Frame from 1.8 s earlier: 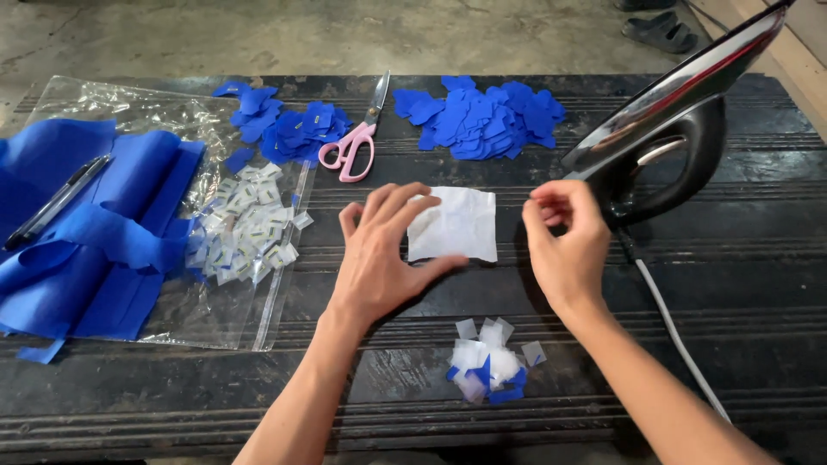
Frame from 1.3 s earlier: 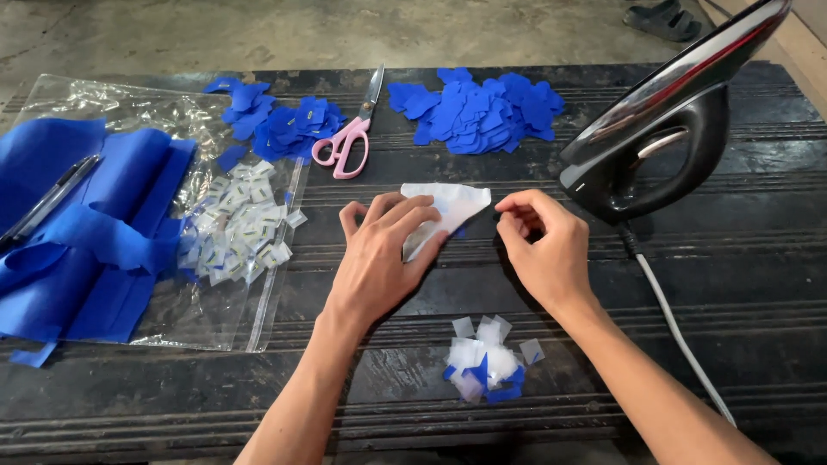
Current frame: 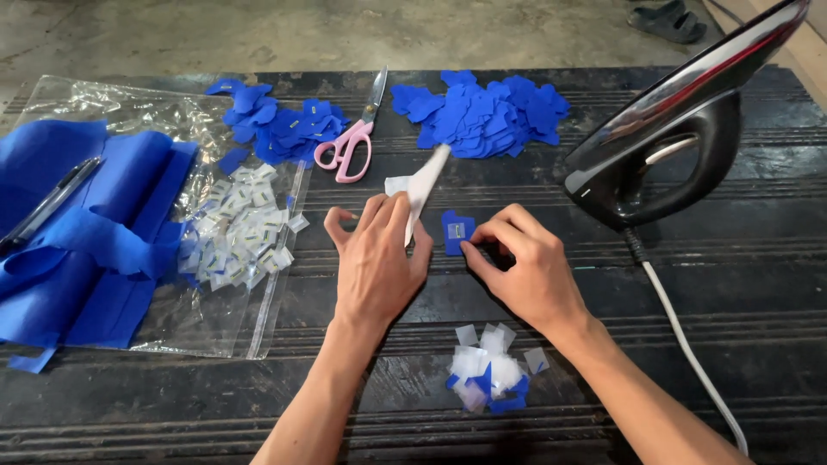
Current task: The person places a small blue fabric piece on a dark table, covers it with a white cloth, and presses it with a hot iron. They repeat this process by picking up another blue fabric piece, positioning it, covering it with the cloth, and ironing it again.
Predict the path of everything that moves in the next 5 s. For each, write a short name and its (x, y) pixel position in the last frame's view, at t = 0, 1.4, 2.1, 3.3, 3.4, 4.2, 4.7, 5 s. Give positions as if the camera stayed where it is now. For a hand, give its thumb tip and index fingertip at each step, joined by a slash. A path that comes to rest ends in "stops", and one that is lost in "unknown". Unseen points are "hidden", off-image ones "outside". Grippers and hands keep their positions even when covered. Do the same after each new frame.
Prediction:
white pressing cloth: (417, 189) (387, 185) stops
small translucent label film: (456, 230) (456, 230) (457, 237) (473, 315) (473, 315) (474, 323) stops
left hand: (413, 220)/(413, 218) (451, 250)/(447, 223) (449, 251)/(453, 229) (443, 248)/(448, 234) (442, 245)/(448, 235) (444, 232)/(446, 198) (454, 235)/(440, 186) (455, 241)/(445, 188)
right hand: (462, 244)/(474, 246) (465, 237)/(464, 225) (467, 234)/(463, 225) (477, 311)/(483, 300) (475, 314)/(479, 300) (464, 230)/(479, 203) (467, 229)/(486, 199) (461, 233)/(486, 198)

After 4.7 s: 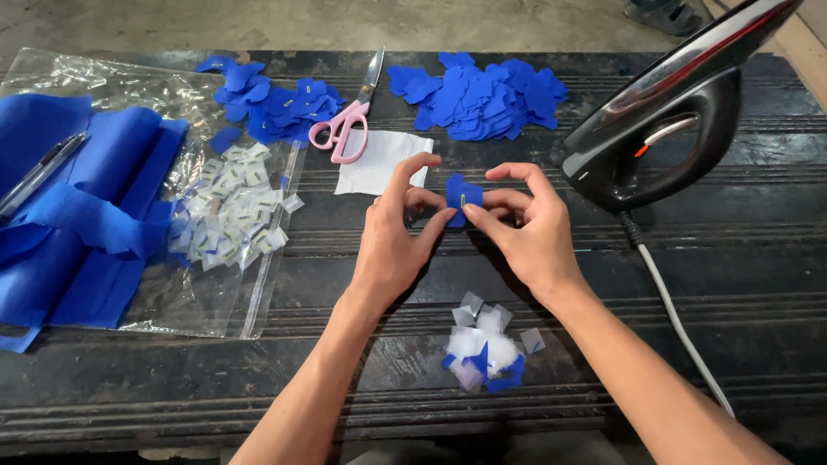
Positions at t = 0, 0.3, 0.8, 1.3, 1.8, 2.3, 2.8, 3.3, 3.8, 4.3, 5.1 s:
small blue fabric piece: (463, 200) (464, 204) (464, 208) (462, 207) (457, 211) (457, 211) (453, 211) (454, 212) (353, 94) hidden hidden
left hand: (452, 215)/(439, 163) (453, 221)/(444, 166) (454, 219)/(446, 165) (447, 210)/(429, 158) (453, 217)/(430, 161) (455, 220)/(433, 167) (446, 213)/(432, 169) (449, 214)/(435, 171) (334, 98)/(337, 95) (319, 127)/(330, 123) (406, 140)/(418, 121)
right hand: (465, 209)/(484, 179) (459, 213)/(485, 178) (467, 200)/(487, 180) (470, 208)/(485, 187) (466, 212)/(482, 190) (465, 212)/(480, 190) (464, 211)/(477, 191) (466, 209)/(480, 190) (483, 194)/(479, 190) (482, 197)/(476, 193) (475, 202)/(469, 200)

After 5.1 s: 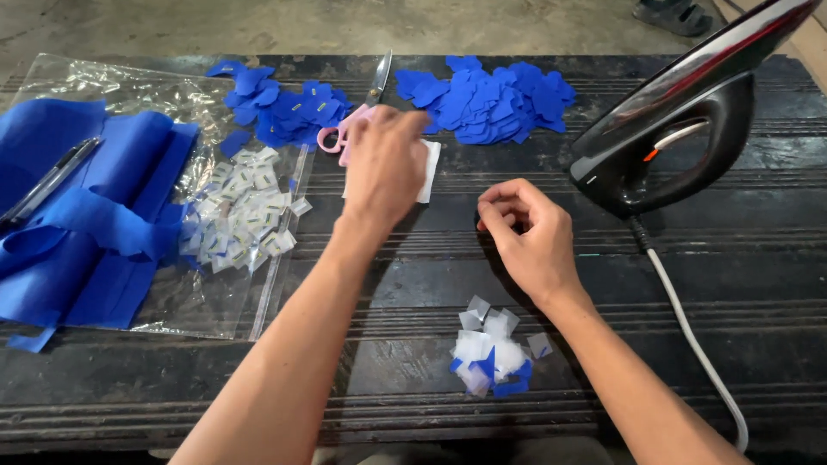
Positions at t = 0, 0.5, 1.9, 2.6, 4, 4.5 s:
small blue fabric piece: hidden (448, 139) (461, 214) stops
left hand: (415, 143)/(427, 125) (447, 163)/(443, 163) (416, 204)/(430, 175) (453, 224)/(452, 205) (312, 198)/(303, 200) (465, 207)/(463, 204)
right hand: (484, 206)/(478, 203) (484, 209)/(480, 206) (474, 215)/(465, 206) (471, 217)/(467, 209) (479, 210)/(470, 203) (480, 214)/(476, 203)

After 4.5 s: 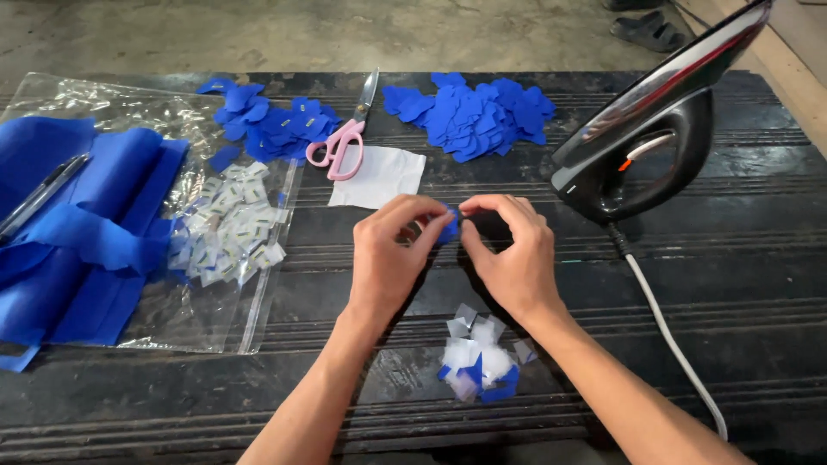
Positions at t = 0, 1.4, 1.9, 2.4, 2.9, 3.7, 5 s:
left hand: (450, 216)/(447, 213) (447, 219)/(451, 207) (443, 220)/(451, 212) (444, 227)/(443, 222) (447, 229)/(440, 225) (427, 208)/(391, 181) (437, 241)/(433, 213)
right hand: (465, 223)/(460, 212) (461, 216)/(458, 204) (457, 218)/(459, 211) (443, 231)/(454, 218) (437, 232)/(448, 226) (454, 218)/(459, 214) (451, 231)/(447, 206)

